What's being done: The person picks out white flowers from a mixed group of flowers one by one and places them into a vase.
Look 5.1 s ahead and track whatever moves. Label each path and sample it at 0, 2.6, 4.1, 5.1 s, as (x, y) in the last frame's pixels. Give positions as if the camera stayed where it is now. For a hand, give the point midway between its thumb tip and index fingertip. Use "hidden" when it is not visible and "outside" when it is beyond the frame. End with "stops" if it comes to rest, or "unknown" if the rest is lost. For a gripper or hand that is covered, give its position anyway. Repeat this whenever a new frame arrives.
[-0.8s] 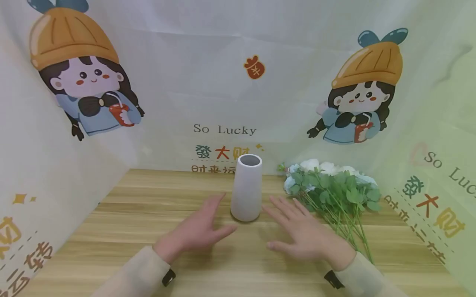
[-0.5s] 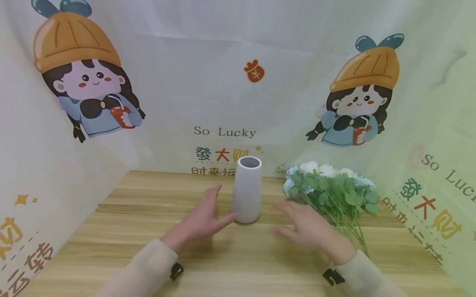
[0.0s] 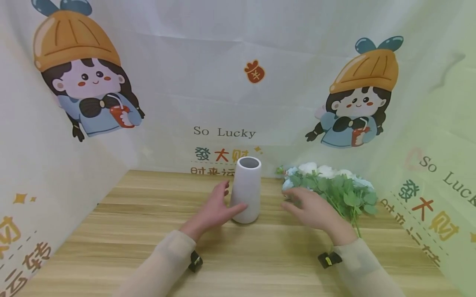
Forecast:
white rose with leafy stem: hidden (321, 179) (302, 107) (271, 121)
right hand: (274, 193) (331, 199) (283, 144) (251, 154)

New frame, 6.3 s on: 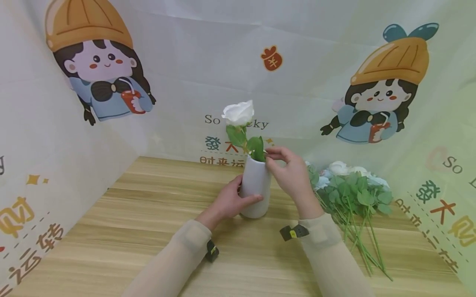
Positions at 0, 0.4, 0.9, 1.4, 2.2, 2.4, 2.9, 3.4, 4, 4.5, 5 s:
large white rose with leafy stem: (347, 189) (347, 189) (347, 189) (347, 189) (347, 189) (345, 187) (345, 187) (343, 183) (341, 172) (334, 159) (332, 151)
right hand: (259, 154) (260, 154) (265, 156) (285, 167) (330, 196) (334, 199) (336, 195) (333, 196) (331, 182) (326, 169) (326, 162)

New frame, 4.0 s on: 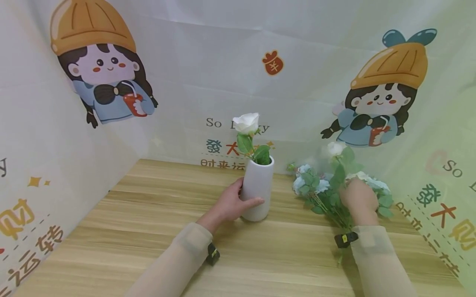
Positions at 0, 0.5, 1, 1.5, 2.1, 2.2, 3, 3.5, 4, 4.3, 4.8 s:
large white rose with leafy stem: (341, 175) (334, 162) (333, 154) (340, 141) (355, 135) (360, 134) (389, 137) (389, 140) (380, 141) (370, 140) (335, 143)
right hand: (331, 185) (326, 172) (326, 164) (328, 155) (330, 148) (331, 147) (341, 142) (336, 144) (325, 147) (318, 149) (294, 152)

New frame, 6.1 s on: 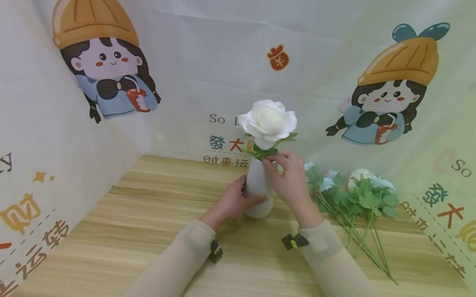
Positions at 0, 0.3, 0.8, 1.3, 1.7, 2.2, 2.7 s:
large white rose with leafy stem: (266, 139) (273, 140) (284, 141) stops
right hand: (257, 161) (259, 162) (261, 159) (265, 153) (269, 152) (271, 153) (273, 154)

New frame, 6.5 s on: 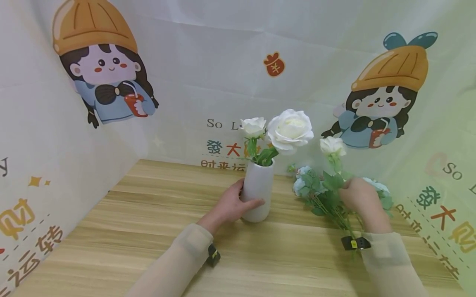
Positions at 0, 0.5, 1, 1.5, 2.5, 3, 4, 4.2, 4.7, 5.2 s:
cream-white rose with leafy stem: (340, 174) (335, 165) (332, 157) (327, 145) (371, 122) (345, 127) (289, 139) (290, 139) (270, 137) (264, 137)
right hand: (335, 191) (326, 176) (321, 168) (316, 157) (322, 137) (303, 145) (269, 160) (276, 155) (267, 154) (257, 162)

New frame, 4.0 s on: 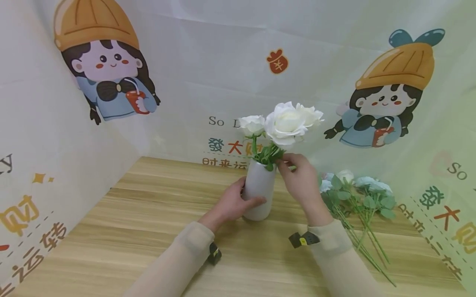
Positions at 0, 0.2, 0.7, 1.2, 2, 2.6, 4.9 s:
cream-white rose with leafy stem: (292, 138) (293, 137) (273, 135) stops
right hand: (271, 159) (279, 153) (269, 153) (260, 161) (272, 157) (287, 165) unknown

